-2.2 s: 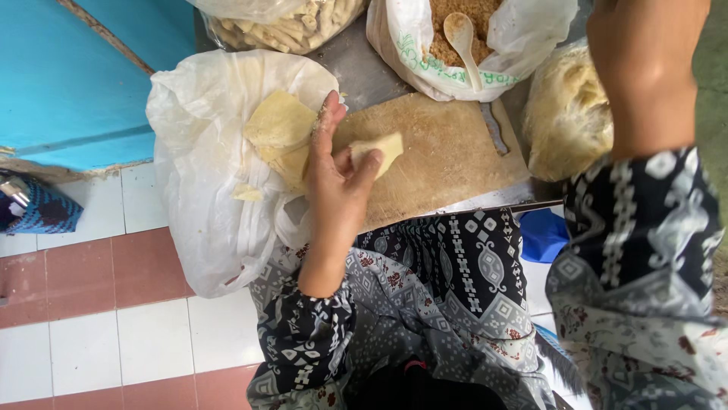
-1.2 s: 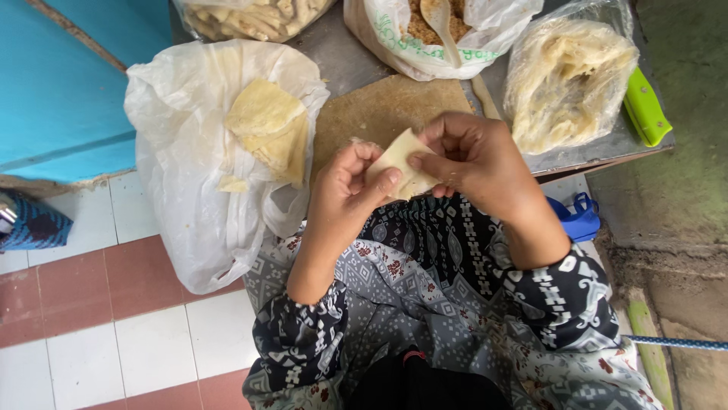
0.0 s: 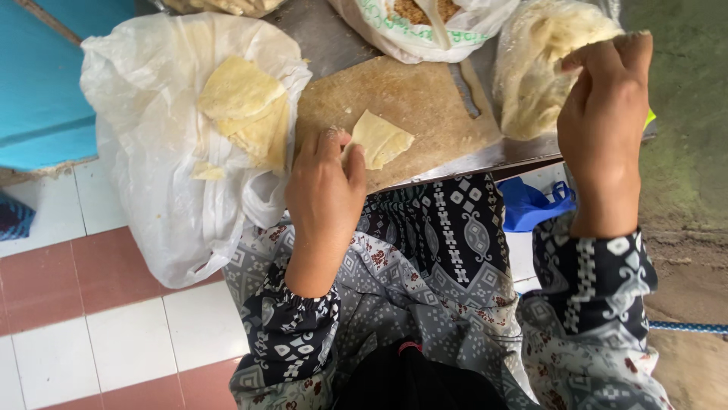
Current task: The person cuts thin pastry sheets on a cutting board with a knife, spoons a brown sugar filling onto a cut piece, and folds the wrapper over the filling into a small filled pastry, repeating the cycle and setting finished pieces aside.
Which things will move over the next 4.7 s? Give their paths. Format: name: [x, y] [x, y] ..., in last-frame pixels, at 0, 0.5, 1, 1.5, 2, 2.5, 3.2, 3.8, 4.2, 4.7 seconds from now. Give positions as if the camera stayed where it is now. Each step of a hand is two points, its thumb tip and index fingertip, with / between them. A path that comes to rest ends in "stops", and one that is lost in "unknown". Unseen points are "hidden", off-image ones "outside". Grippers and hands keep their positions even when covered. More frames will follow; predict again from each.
translucent plastic spoon: [435, 16] [435, 16] [435, 16] [435, 16] [435, 16] outside outside outside [453, 35] [401, 150]
left hand: [355, 147]/[345, 141] [356, 147]/[342, 145] [358, 154]/[344, 151] [351, 155]/[337, 155] [352, 153]/[341, 155] [354, 165]/[347, 156] [353, 166]/[346, 153] [353, 165]/[346, 149] [354, 162]/[347, 147] [352, 158]/[347, 139]
right hand: [581, 79]/[556, 77] [400, 150]/[372, 109] [411, 149]/[370, 114] [540, 165]/[543, 99] [542, 154]/[528, 124] [477, 10]/outside outside outside [508, 33]/[506, 30] [455, 193]/[436, 180]

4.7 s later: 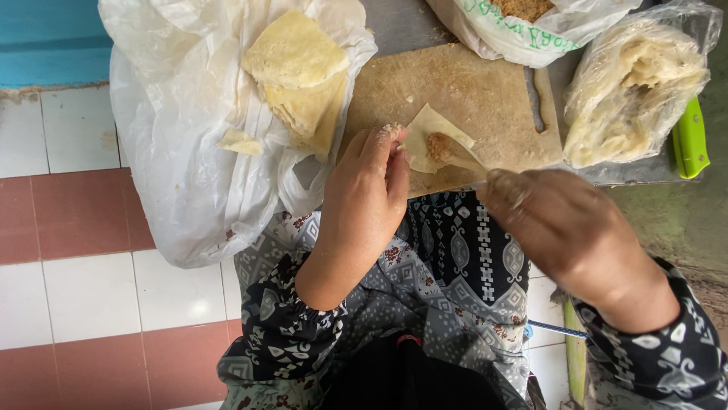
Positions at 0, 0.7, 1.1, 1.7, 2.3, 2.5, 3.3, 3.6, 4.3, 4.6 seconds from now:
small pale pastry wrapper: [435, 139] [443, 140] [432, 138] [425, 136] [425, 134] [422, 130] [423, 122] stops
translucent plastic spoon: [457, 155] outside outside stops
left hand: [400, 153]/[400, 133] [422, 145]/[424, 123] [415, 157]/[408, 135] [419, 154]/[411, 137] [415, 173]/[420, 147] [419, 173]/[420, 145] [414, 145]/[405, 137] [416, 152]/[403, 139] [402, 143]/[408, 126] [397, 143]/[410, 127]
right hand: [504, 209]/[489, 193] [556, 38]/[548, 2] [459, 147]/[473, 138] [443, 147]/[451, 118] [456, 180]/[445, 161] [439, 155]/[443, 142] [435, 147]/[433, 131] [431, 156]/[434, 138] [429, 153]/[430, 134] [430, 144]/[435, 125]

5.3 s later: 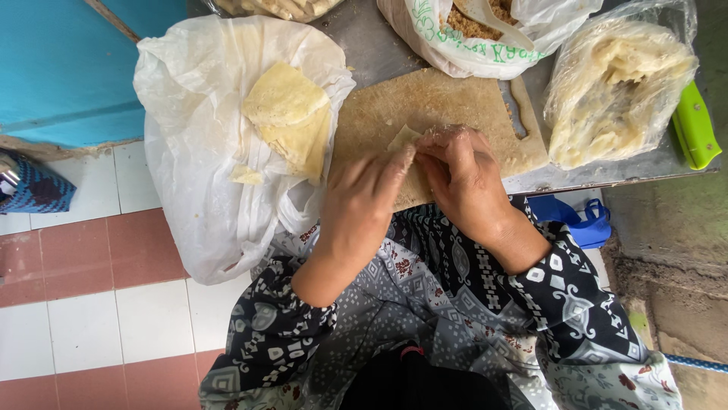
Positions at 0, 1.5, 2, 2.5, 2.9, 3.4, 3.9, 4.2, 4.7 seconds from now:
small pale pastry wrapper: [406, 141] [404, 127] [404, 119] [345, 72] hidden hidden hidden hidden hidden
small pale pastry wrapper: hidden hidden hidden hidden hidden [262, 67] [313, 61] [415, 75] [435, 141]
stack of yellow pastry sheets: [288, 112] [288, 112] [288, 112] [288, 112] [288, 112] [287, 106] [293, 89] [283, 99] [286, 115]
left hand: [396, 177]/[406, 143] [384, 151]/[367, 71] [133, 114]/[6, 97] [152, 115]/[59, 102] [141, 98]/[87, 74] [232, 88]/[230, 75] [270, 84]/[270, 75] [266, 93]/[246, 80] [392, 136]/[391, 117]
right hand: [422, 159]/[428, 142] [428, 146]/[428, 58] [420, 136]/[407, 118] [365, 65]/[345, 43] unknown

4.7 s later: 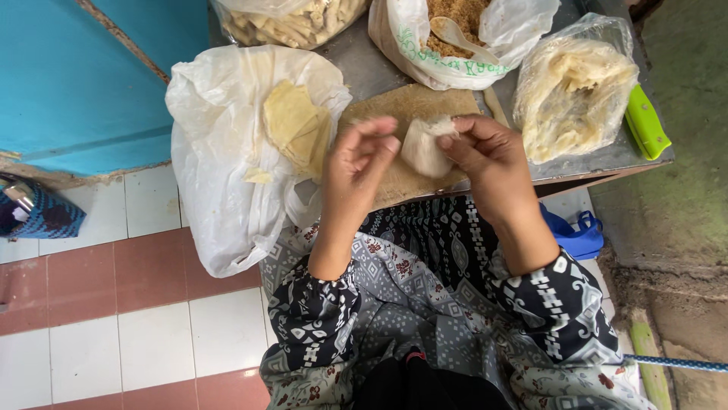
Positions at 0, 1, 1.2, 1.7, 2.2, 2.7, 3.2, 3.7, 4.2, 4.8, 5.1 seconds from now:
small pale pastry wrapper: [428, 146] [410, 161] [404, 162] stops
translucent plastic spoon: [458, 38] [458, 38] [458, 38] [458, 38] [458, 38] [464, 25] [489, 34] [468, 83] [416, 166] [418, 166] [427, 158]
left hand: [390, 143]/[389, 128] [386, 164]/[378, 145] [379, 165]/[366, 140] [381, 172]/[371, 158] [379, 161]/[371, 161] [383, 164]/[373, 169] [379, 167]/[370, 171] [378, 166]/[369, 169] [376, 162]/[372, 167] [377, 162]/[378, 160] [380, 164]/[381, 159]
right hand: [440, 143]/[435, 132] [590, 116]/[571, 112] [546, 134]/[519, 121] [439, 167]/[405, 133] [501, 54]/[526, 22] [501, 22]/[493, 19] [541, 32]/[529, 30] [523, 86]/[517, 85] [468, 182]/[462, 174] [467, 188]/[461, 179] [480, 171]/[476, 163]

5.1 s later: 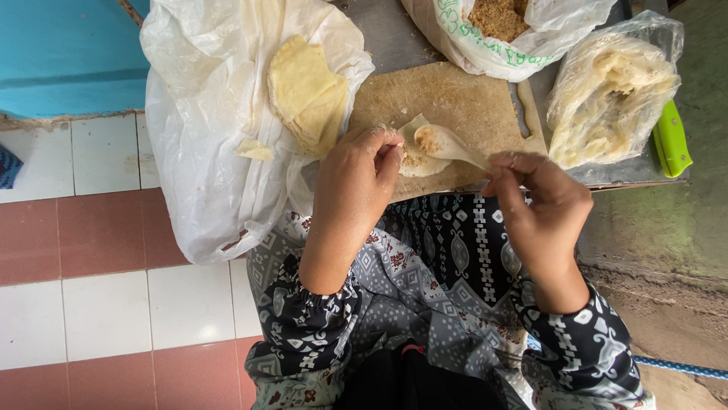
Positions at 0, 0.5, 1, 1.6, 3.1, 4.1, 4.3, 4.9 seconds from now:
small pale pastry wrapper: [420, 150] [421, 148] [426, 149] [424, 148] [418, 142] [417, 140] [414, 136] [412, 144]
translucent plastic spoon: [447, 147] [444, 151] [490, 16] [497, 22] stops
left hand: [396, 149]/[397, 143] [396, 149]/[396, 145] [402, 157]/[399, 145] [413, 153]/[400, 147] [413, 168]/[409, 157] [407, 157]/[403, 148] [406, 145]/[397, 145] [409, 158]/[407, 137]
right hand: [500, 167]/[497, 158] [492, 176]/[492, 170] outside [444, 150]/[462, 99] [426, 159]/[455, 113] [418, 164]/[437, 117] [420, 153]/[439, 108] [422, 151]/[433, 126]

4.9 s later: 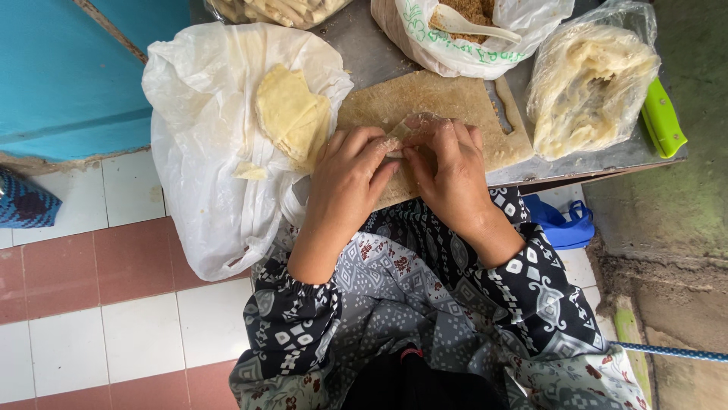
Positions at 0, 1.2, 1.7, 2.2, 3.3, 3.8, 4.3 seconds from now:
small pale pastry wrapper: [396, 147] [402, 124] [341, 101] hidden hidden hidden hidden
small pale pastry wrapper: hidden hidden hidden hidden [380, 77] [418, 130] [398, 121]
stack of yellow pastry sheets: [291, 113] [291, 113] [291, 113] [291, 113] [305, 105] [296, 113] [296, 113]
left hand: [394, 160]/[391, 141] [338, 105]/[317, 39] [155, 105]/[131, 57] [152, 92]/[157, 63] [280, 99]/[262, 83] [398, 127]/[406, 122] [389, 126]/[401, 114]
right hand: [409, 153]/[415, 128] [428, 132]/[432, 57] [367, 104]/[350, 24] [273, 6]/outside [406, 45]/outside [433, 106]/[457, 29] [403, 129]/[420, 75]

